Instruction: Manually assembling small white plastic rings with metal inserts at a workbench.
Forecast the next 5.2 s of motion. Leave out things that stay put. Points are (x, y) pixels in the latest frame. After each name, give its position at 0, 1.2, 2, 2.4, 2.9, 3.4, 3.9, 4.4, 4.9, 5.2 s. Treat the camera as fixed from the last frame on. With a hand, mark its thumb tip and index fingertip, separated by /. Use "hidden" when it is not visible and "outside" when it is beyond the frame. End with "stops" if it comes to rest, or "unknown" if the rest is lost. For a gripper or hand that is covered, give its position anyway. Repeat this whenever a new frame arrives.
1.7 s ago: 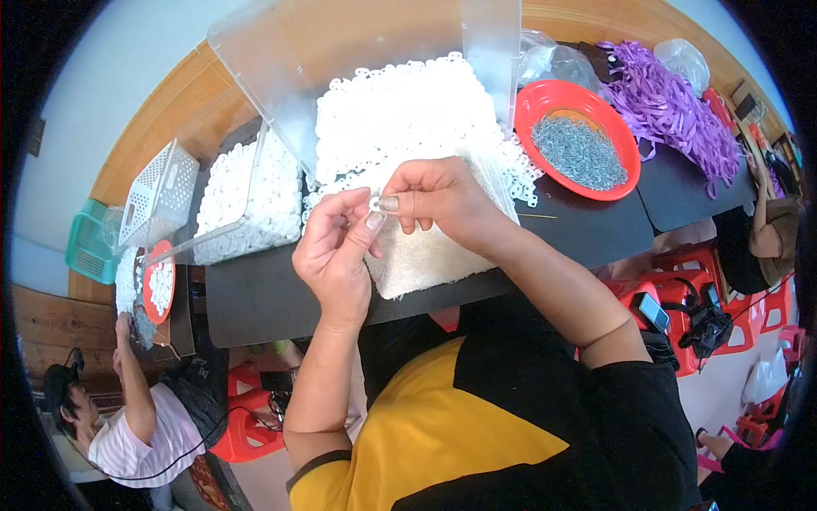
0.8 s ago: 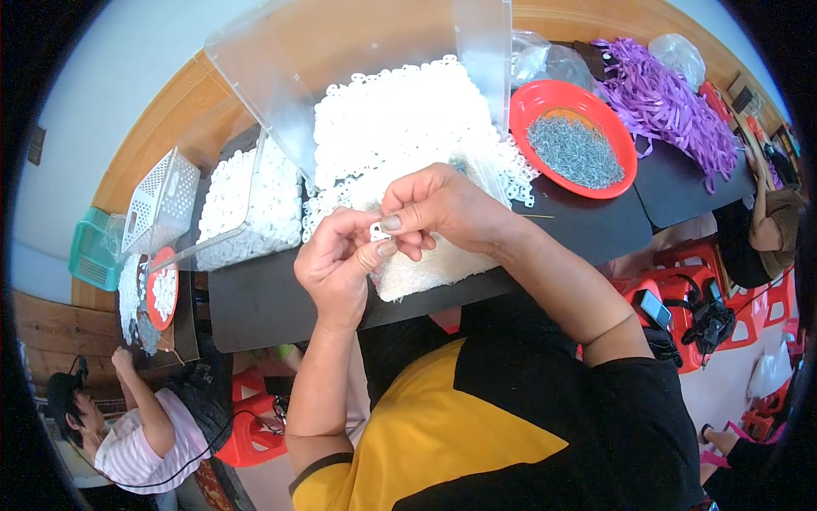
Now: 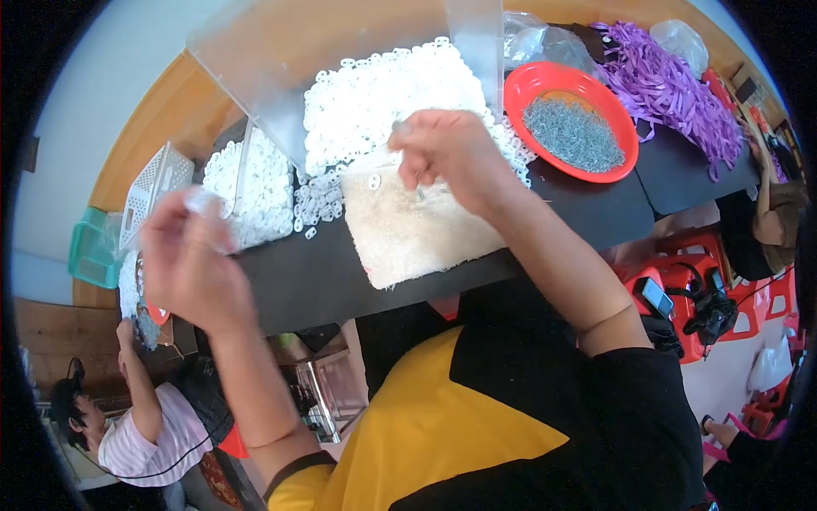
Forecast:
white plastic ring piece: (310, 233) (310, 233) (310, 233) (310, 233) (310, 233) hidden hidden hidden hidden (388, 229)
small metal insert: hidden hidden (408, 193) (408, 183) (407, 182) (410, 177) (407, 179) (404, 181) (390, 186) (370, 195)
left hand: (208, 203)/(188, 192) (325, 249)/(318, 251) (401, 198)/(405, 197) (399, 189)/(400, 182) (402, 189)/(403, 192) (395, 188)/(402, 207) (382, 202)/(386, 209) (395, 182)/(402, 190) (392, 240)/(392, 230) (382, 235)/(379, 230)
right hand: (399, 135)/(398, 151) (430, 188)/(425, 186) (424, 192)/(421, 182) (421, 182)/(417, 174) (425, 184)/(415, 173) (423, 178)/(418, 172) (426, 181)/(416, 178) (421, 182)/(407, 173) (404, 189)/(400, 185) (385, 197)/(382, 190)

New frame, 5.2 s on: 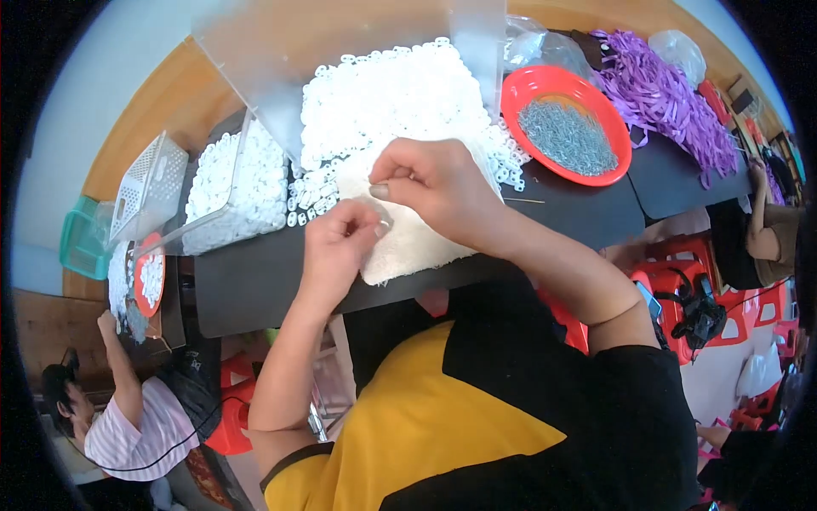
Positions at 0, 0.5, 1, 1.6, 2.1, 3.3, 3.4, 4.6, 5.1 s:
white plastic ring piece: (386, 224) (375, 201) (373, 203) (374, 207) (372, 203) (350, 204) (349, 204) (358, 196) (362, 199)
small metal insert: (370, 188) (375, 197) (377, 199) (377, 205) (373, 200) (353, 203) (352, 203) hidden hidden
left hand: (379, 230)/(376, 224) (368, 202)/(373, 204) (367, 201)/(371, 206) (371, 204)/(374, 211) (370, 206)/(372, 208) (344, 203)/(352, 208) (342, 202)/(351, 207) (353, 196)/(363, 204) (359, 200)/(364, 204)

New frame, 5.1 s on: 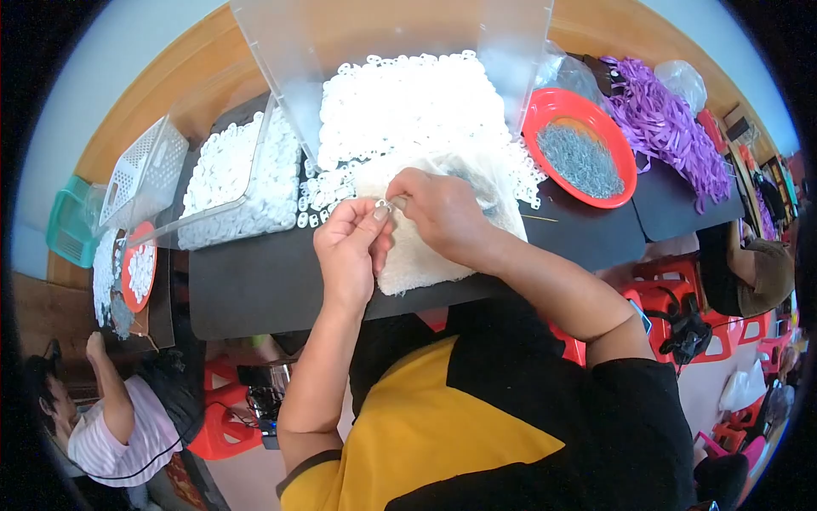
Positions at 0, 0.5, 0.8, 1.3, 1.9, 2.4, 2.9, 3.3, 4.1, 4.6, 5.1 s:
white plastic ring piece: (382, 206) (385, 213) (387, 215) (374, 203) (368, 201) (366, 204) (375, 210) (387, 207) (391, 232) (391, 242) (395, 234)
white plastic ring cap: hidden hidden hidden hidden (391, 176) (383, 191) (382, 203) (386, 196) (390, 228) (391, 240) (395, 232)
left hand: (378, 207)/(382, 212) (385, 214)/(387, 217) (387, 215)/(389, 227) (372, 206)/(379, 210) (366, 204)/(373, 207) (366, 207)/(370, 208) (373, 212)/(378, 217) (386, 215)/(381, 210) (408, 237)/(387, 222) (412, 247)/(389, 235) (412, 239)/(387, 226)
right hand: (405, 203)/(397, 194) (406, 214)/(402, 204) (404, 223)/(402, 210) (395, 181)/(402, 175) (397, 177)/(393, 181) (389, 192)/(386, 194) (391, 204)/(390, 208) (395, 194)/(397, 204) (399, 221)/(405, 232) (397, 235)/(406, 245) (400, 225)/(408, 236)

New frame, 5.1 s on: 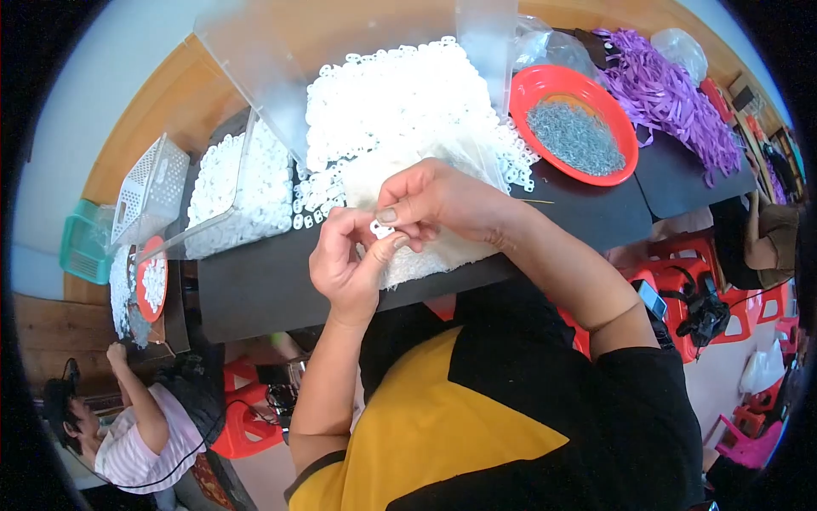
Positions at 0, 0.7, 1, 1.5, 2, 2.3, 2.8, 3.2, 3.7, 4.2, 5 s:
white plastic ring piece: (380, 229) (376, 236) (374, 215) (371, 208) (373, 220) (377, 222) (374, 212) (381, 214) (382, 216) (370, 213) hidden
white plastic ring cap: (380, 227) (376, 235) (374, 214) (371, 207) (373, 217) (377, 220) (374, 211) (381, 213) (382, 214) (370, 213) hidden
left hand: (399, 233)/(372, 222) (396, 237)/(372, 230) (385, 212)/(368, 212) (371, 214)/(371, 217) (369, 229)/(369, 231) (372, 232)/(373, 234) (381, 217)/(368, 208) (389, 221)/(371, 213) (382, 221)/(372, 208) (372, 222)/(366, 220) outside
right hand: (385, 220)/(394, 230) (383, 230)/(394, 239) (381, 208)/(387, 220) (376, 204)/(372, 204) (378, 218)/(375, 215) (384, 216)/(381, 217) (381, 203)/(377, 204) (381, 205)/(379, 205) (386, 204)/(377, 195) (381, 213)/(374, 209) (379, 207)/(378, 209)

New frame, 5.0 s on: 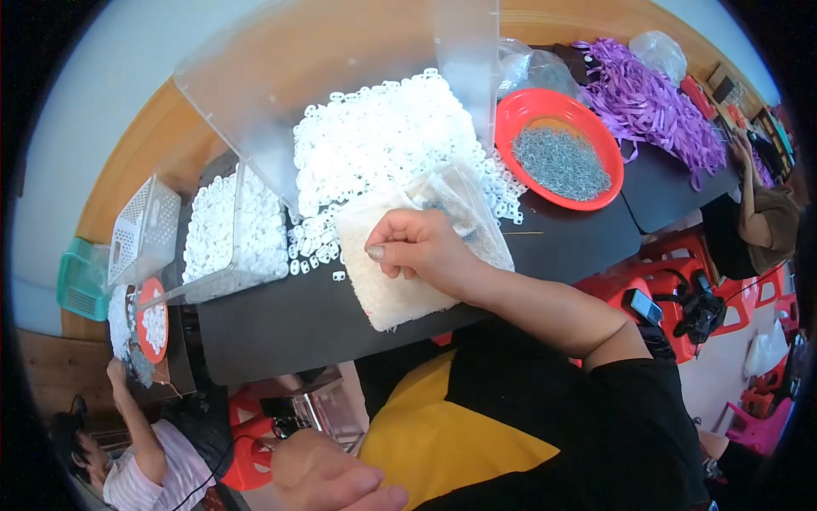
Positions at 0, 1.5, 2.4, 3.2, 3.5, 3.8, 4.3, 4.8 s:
left hand: outside outside outside outside outside outside outside (350, 343)/(355, 332)
right hand: (375, 252)/(374, 254) (373, 267)/(373, 268) stops

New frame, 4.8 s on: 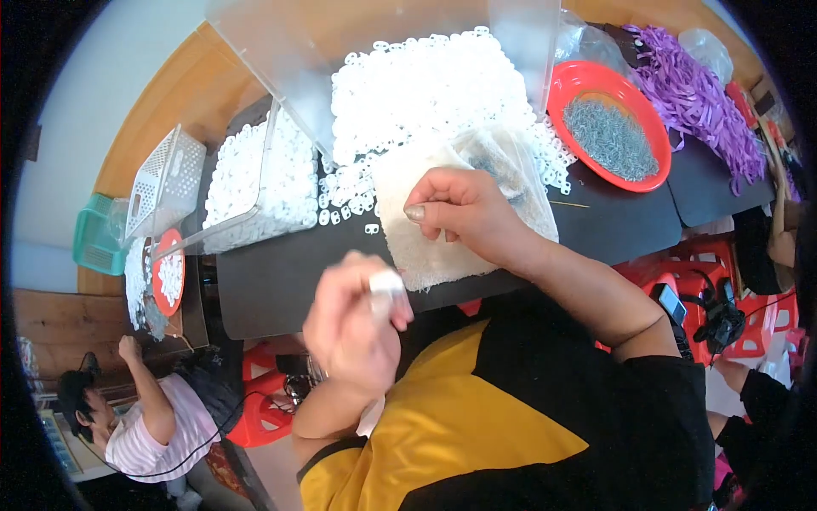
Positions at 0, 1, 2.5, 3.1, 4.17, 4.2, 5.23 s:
white plastic ring piece: (386, 282) (409, 199) hidden hidden hidden hidden hidden
white plastic ring cap: (386, 281) (409, 199) hidden hidden hidden hidden hidden
small metal insert: hidden hidden (469, 170) (418, 189) (392, 220) (393, 218) (409, 195)
left hand: (381, 299)/(388, 287) (393, 207)/(402, 205) (445, 200)/(444, 192) (410, 187)/(416, 193) (383, 220)/(383, 211) (384, 220)/(384, 211) (369, 235)/(363, 230)
right hand: (414, 216)/(411, 216) (419, 214)/(412, 199) (485, 173)/(481, 165) (432, 190)/(421, 182) (403, 219)/(402, 216) (405, 215)/(404, 213) (419, 200)/(421, 192)

